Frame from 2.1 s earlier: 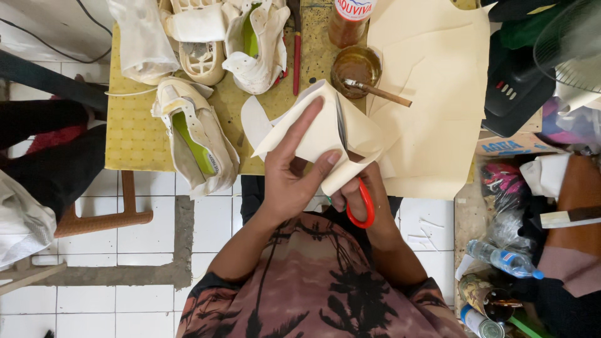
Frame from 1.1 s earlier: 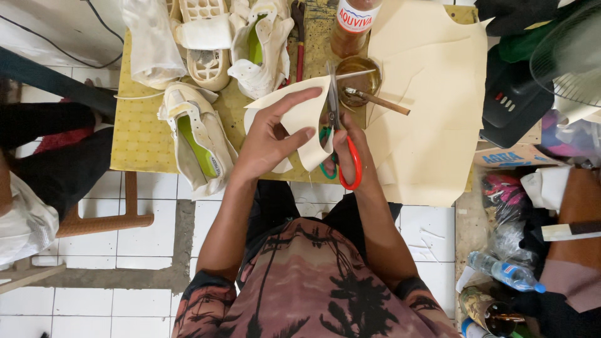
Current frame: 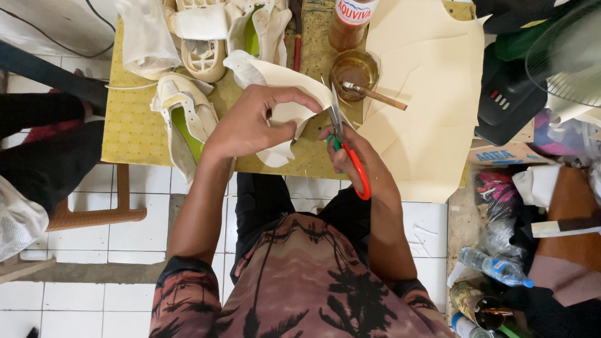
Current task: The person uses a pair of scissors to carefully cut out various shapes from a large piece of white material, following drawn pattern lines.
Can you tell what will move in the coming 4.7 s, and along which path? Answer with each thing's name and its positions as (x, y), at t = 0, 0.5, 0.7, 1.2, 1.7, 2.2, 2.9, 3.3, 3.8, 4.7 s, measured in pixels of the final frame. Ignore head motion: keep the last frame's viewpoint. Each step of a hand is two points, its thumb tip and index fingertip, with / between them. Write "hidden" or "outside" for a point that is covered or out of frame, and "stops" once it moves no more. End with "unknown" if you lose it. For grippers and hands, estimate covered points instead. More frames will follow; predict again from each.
red and green handled scissors: (339, 133) (342, 135) (351, 130) (412, 133) (424, 166) (422, 183) (355, 215) stops
small cream material piece: (289, 96) (291, 94) (300, 95) (358, 139) (369, 153) (360, 164) (334, 147) (341, 153) (343, 155) (345, 161)
left hand: (294, 125)/(322, 112) (295, 130)/(323, 123) (298, 131)/(319, 133) (326, 144)/(325, 106) (338, 181)/(339, 143) (353, 192)/(350, 160) (330, 181)/(315, 139) (341, 189)/(336, 144) (339, 189)/(336, 144) (346, 187)/(338, 143)
right hand: (339, 158)/(323, 143) (338, 155)/(328, 154) (346, 146)/(333, 144) (375, 152)/(393, 142) (374, 175)/(401, 168) (372, 185)/(401, 181) (362, 254)/(338, 228) (357, 256)/(338, 226) (356, 257)/(339, 227) (349, 255)/(337, 220)

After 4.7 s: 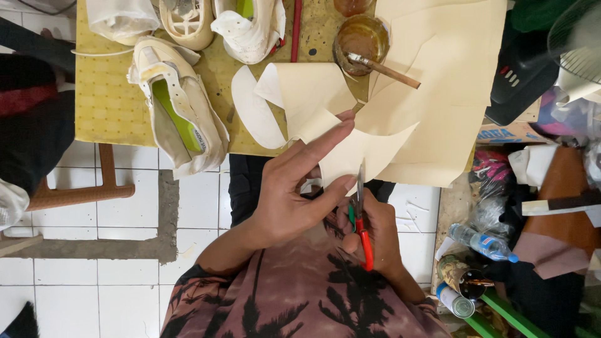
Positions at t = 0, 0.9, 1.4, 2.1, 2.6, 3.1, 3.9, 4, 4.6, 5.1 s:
small cream material piece: (352, 150) (346, 155) (342, 151) (340, 146) (343, 139) (346, 141) (347, 140) (346, 140) (350, 146) (352, 152)
left hand: (352, 179)/(347, 130) (353, 190)/(361, 139) (356, 182)/(357, 133) (354, 192)/(364, 141) (353, 198)/(371, 146) (352, 203)/(375, 153) (355, 192)/(355, 138) (357, 191)/(352, 134) (354, 194)/(357, 138) (356, 193)/(362, 144)
right hand: (354, 252)/(338, 208) (357, 249)/(346, 219) (359, 252)/(344, 213) (364, 253)/(341, 216) (368, 255)/(348, 221) (368, 253)/(344, 220) (362, 259)/(341, 205) (363, 259)/(341, 209) (363, 257)/(350, 228) (360, 255)/(350, 232)

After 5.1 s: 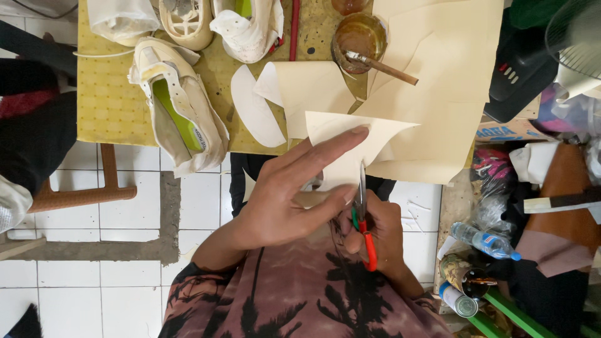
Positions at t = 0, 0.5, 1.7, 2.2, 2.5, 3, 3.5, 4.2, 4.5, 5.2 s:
small cream material piece: (348, 148) (348, 150) (351, 156) (349, 154) (347, 154) (350, 163) (352, 170) (351, 180) (351, 180) (314, 179)
left hand: (353, 190)/(358, 141) (351, 181)/(345, 130) (351, 188)/(348, 134) (350, 187)/(343, 134) (349, 186)/(344, 132) (353, 193)/(355, 139) (356, 201)/(360, 142) (356, 211)/(369, 154) (351, 212)/(372, 150) (333, 185)/(325, 108)
right hand: (358, 251)/(349, 230) (357, 257)/(336, 209) (359, 259)/(344, 223) (359, 259)/(344, 225) (356, 256)/(342, 220) (351, 255)/(342, 225) (363, 256)/(342, 224) (367, 256)/(345, 219) (366, 251)/(347, 221) (368, 259)/(347, 225)

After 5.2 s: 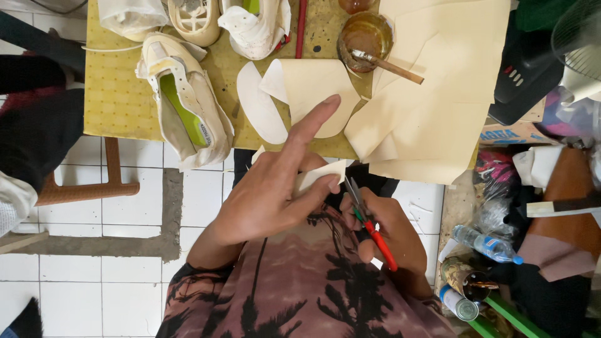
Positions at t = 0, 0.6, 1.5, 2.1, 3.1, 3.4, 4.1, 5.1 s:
red and green handled scissors: (362, 211) (361, 217) (356, 178) (370, 189) (367, 185) (383, 165) (388, 156) (356, 202)
small cream material piece: (317, 177) (318, 188) (278, 133) (261, 85) hidden hidden (263, 92) (263, 92)
wide cream material piece: (312, 94) (312, 94) (312, 94) (312, 94) (304, 94) (318, 106) (323, 116) (325, 116)
left hand: (336, 184)/(330, 106) (336, 199)/(335, 102) (267, 97)/(277, 87) (304, 120)/(285, 80) (277, 102)/(260, 66) (266, 107)/(258, 62) (313, 146)/(321, 119) (296, 147)/(316, 122)
right hand: (371, 257)/(349, 224) (364, 262)/(353, 230) (332, 194)/(344, 184) (349, 205)/(360, 196) (347, 199)/(355, 189) (365, 186)/(367, 168) (349, 164)/(377, 160) (349, 245)/(339, 209)

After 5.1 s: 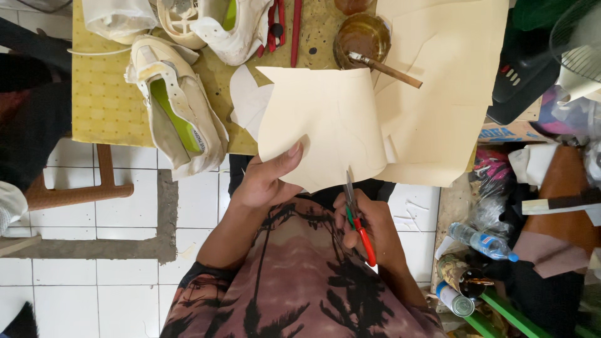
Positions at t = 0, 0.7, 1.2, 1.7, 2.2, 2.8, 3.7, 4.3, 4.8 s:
red and green handled scissors: (353, 208) (353, 209) (353, 207) (353, 205) (354, 203) (343, 182) (340, 180) (338, 170) (336, 163)
wide cream material piece: (321, 127) (319, 127) (321, 125) (320, 125) (325, 132) (307, 116) (309, 124) stops
left hand: (292, 154)/(312, 128) (289, 156)/(307, 131) (288, 157)/(303, 135) (285, 160)/(299, 141) (290, 163)/(305, 145) (310, 134)/(314, 123) (313, 155)/(316, 139) stops
right hand: (346, 253)/(336, 215) (349, 256)/(335, 215) (347, 254)/(335, 212) (341, 248)/(336, 213) (345, 248)/(336, 210) (332, 210)/(333, 193) (333, 213)/(324, 191) (328, 202)/(325, 189) (330, 195)/(321, 183)

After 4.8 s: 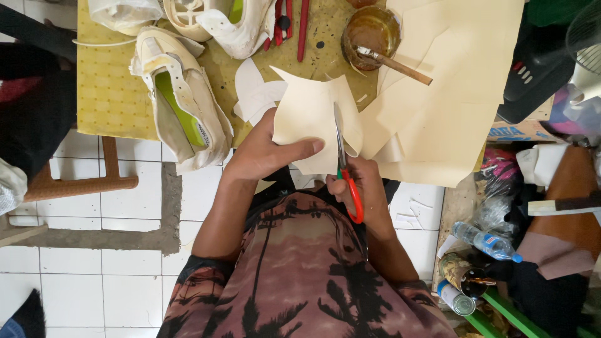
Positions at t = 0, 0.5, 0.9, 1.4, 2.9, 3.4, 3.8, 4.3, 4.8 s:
red and green handled scissors: (342, 160) (343, 151) (346, 140) (352, 130) (363, 166) (345, 194) (345, 199) (346, 199) (349, 202)
wide cream material piece: (313, 120) (310, 117) (309, 110) (313, 103) (295, 113) (313, 128) stops
left hand: (318, 154)/(324, 136) (312, 154)/(320, 133) (327, 151)/(334, 128) (323, 137)/(322, 109) (315, 148)/(292, 120) (345, 180)/(313, 139) (347, 188)/(311, 141) (339, 176)/(305, 131) (346, 176)/(315, 135)
right hand: (335, 191)/(326, 179) (332, 186)/(335, 181) (340, 176)/(339, 168) (349, 162)/(339, 153) (358, 206)/(339, 164) (339, 236)/(327, 184) (342, 247)/(325, 197) (332, 248)/(323, 205) (345, 245)/(328, 196)

